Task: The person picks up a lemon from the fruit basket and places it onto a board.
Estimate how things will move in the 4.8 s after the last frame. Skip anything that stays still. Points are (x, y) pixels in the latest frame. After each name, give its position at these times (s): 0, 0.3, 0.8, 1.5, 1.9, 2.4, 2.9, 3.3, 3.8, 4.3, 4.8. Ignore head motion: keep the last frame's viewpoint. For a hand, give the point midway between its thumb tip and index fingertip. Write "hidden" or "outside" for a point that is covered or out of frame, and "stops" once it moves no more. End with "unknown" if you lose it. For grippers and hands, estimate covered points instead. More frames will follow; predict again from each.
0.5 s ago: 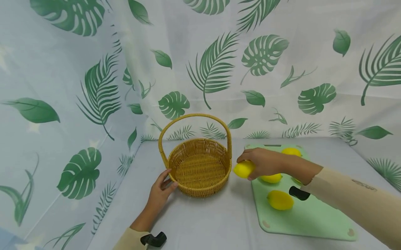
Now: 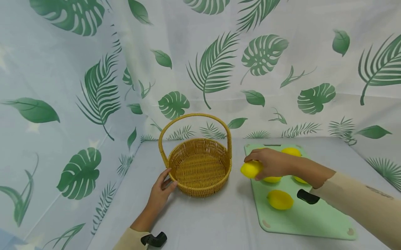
yellow lemon: (251, 169) (256, 169) (267, 172) (280, 178) (289, 182) (301, 185) (309, 190) (313, 194) (316, 197) (316, 200) (317, 201)
right hand: (255, 172) (260, 171) (269, 173) (282, 179) (290, 183) (301, 186) (310, 191) (314, 195) (317, 197) (318, 200) (319, 201)

